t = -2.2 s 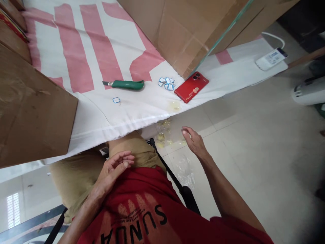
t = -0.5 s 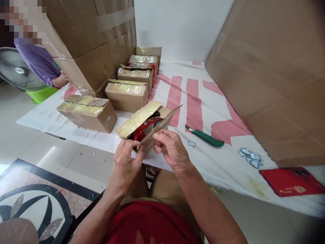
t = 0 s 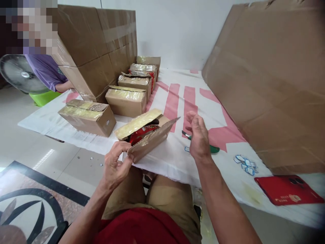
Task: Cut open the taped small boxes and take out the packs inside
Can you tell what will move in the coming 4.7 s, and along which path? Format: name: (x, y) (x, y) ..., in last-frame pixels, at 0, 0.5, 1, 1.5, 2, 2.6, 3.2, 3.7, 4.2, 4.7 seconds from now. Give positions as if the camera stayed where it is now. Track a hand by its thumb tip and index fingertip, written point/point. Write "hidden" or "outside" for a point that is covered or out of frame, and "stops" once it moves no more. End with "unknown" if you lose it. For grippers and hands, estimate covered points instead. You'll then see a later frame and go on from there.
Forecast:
small taped cardboard box: (146, 137) (149, 142) (153, 143) (153, 146) (154, 143) (154, 146) (154, 145) (154, 147) stops
red food pack: (142, 135) (144, 137) (141, 137) (142, 137) (143, 135) (141, 136) (142, 133) (144, 134) (145, 133) (146, 130)
left hand: (129, 153)/(132, 153) (109, 143)/(112, 140) (125, 135)/(124, 120) (124, 136)/(130, 127) (126, 134)/(129, 126) (123, 136)/(129, 127) (124, 133)/(129, 125) (127, 133)/(137, 123) (130, 131)/(139, 125) (132, 133)/(142, 124)
right hand: (193, 118)/(185, 116) (168, 117)/(165, 120) (143, 121)/(141, 124) (144, 118)/(142, 124) (142, 118)/(140, 117) (144, 117)/(145, 122) (148, 113)/(149, 117) (144, 115)/(144, 119) (148, 121)/(139, 122) (148, 117)/(146, 122)

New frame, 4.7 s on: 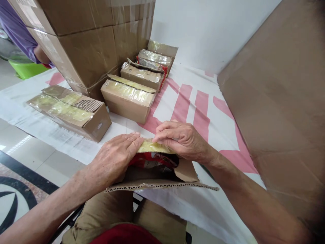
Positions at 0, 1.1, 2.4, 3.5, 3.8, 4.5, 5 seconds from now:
small taped cardboard box: (154, 168) (163, 170) (161, 176) (160, 175) (161, 167) (161, 169) (162, 166)
red food pack: (151, 161) (157, 165) (160, 166) (158, 163) (160, 160) hidden hidden
left hand: (129, 153)/(145, 142) (132, 155)/(148, 143) (142, 148)/(151, 146) (138, 144)/(143, 147) (140, 149)/(147, 137) (157, 225)/(157, 177) (133, 175)/(141, 156)
right hand: (156, 138)/(152, 145) (170, 140)/(160, 137) (192, 141)/(183, 123) (183, 143)/(174, 145) (173, 145)/(164, 128) (168, 136)/(156, 140) (164, 154)/(162, 161)

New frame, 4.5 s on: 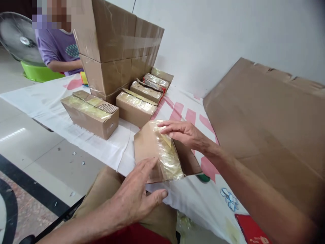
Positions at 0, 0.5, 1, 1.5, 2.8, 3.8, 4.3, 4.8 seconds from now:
small taped cardboard box: (162, 155) (163, 157) (162, 163) (162, 167) (165, 163) (167, 168) (167, 173) (167, 173)
strip of yellowish tape: hidden hidden (157, 168) (157, 168) (156, 163) (206, 182) (178, 242) (187, 241)
left hand: (159, 188)/(159, 159) (143, 158)/(149, 145) (136, 161)/(140, 147) (135, 162)/(138, 155) (148, 169)/(152, 155) (144, 168)/(142, 146) (173, 221)/(167, 222) outside/(175, 237)
right hand: (169, 131)/(161, 134) (164, 147)/(162, 152) (166, 170)/(158, 166) (160, 181)/(157, 171) (162, 164)/(158, 165) (221, 170)/(208, 166) (191, 226)/(174, 222) outside

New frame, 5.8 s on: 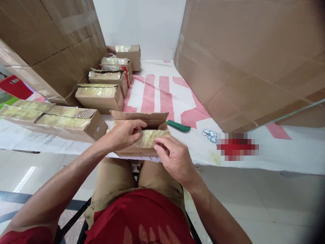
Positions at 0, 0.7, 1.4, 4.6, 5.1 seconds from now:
small taped cardboard box: (141, 136) (130, 144) (124, 144) hidden hidden
left hand: (140, 133)/(145, 129) (141, 137)/(140, 136) (138, 136)/(139, 136) unknown
right hand: (158, 144)/(153, 144) (143, 134)/(141, 136) (146, 132)/(144, 136) (218, 177)/(215, 185) (232, 187)/(216, 189)

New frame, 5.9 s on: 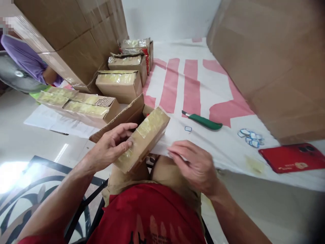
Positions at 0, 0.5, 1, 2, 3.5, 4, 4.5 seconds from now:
small taped cardboard box: (135, 136) (134, 135) (136, 135) (134, 140) (129, 141) (135, 142) (144, 144)
strip of yellowish tape: (154, 122) (149, 122) (153, 120) (154, 125) (237, 146) (241, 202) hidden
left hand: (139, 140)/(138, 126) (136, 140)/(141, 123) (141, 138)/(146, 117) (145, 141)/(143, 120) (155, 128)/(152, 127) unknown
right hand: (174, 152)/(167, 153) (144, 132)/(142, 136) (153, 126)/(150, 131) (146, 134)/(149, 128) (259, 143)/(247, 142) (248, 209)/(253, 210) (239, 194)/(240, 196)

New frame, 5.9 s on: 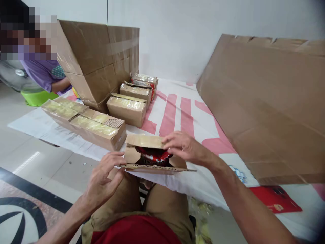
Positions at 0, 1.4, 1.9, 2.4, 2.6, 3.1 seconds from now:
small taped cardboard box: (154, 156) (157, 152) (161, 143) (164, 144) (164, 133) (186, 116)
red food pack: (154, 156) (151, 152) (154, 138) (177, 111) (232, 93) (209, 153)
left hand: (120, 164)/(127, 163) (144, 155)/(137, 163) (120, 154)/(122, 142) (141, 148)/(133, 135) (147, 139)/(139, 128) (159, 161)/(153, 124)
right hand: (169, 146)/(163, 148) (164, 156)/(165, 159) (173, 139)/(165, 140) (206, 113)/(200, 107) (265, 108)/(262, 95) (229, 138)/(219, 137)

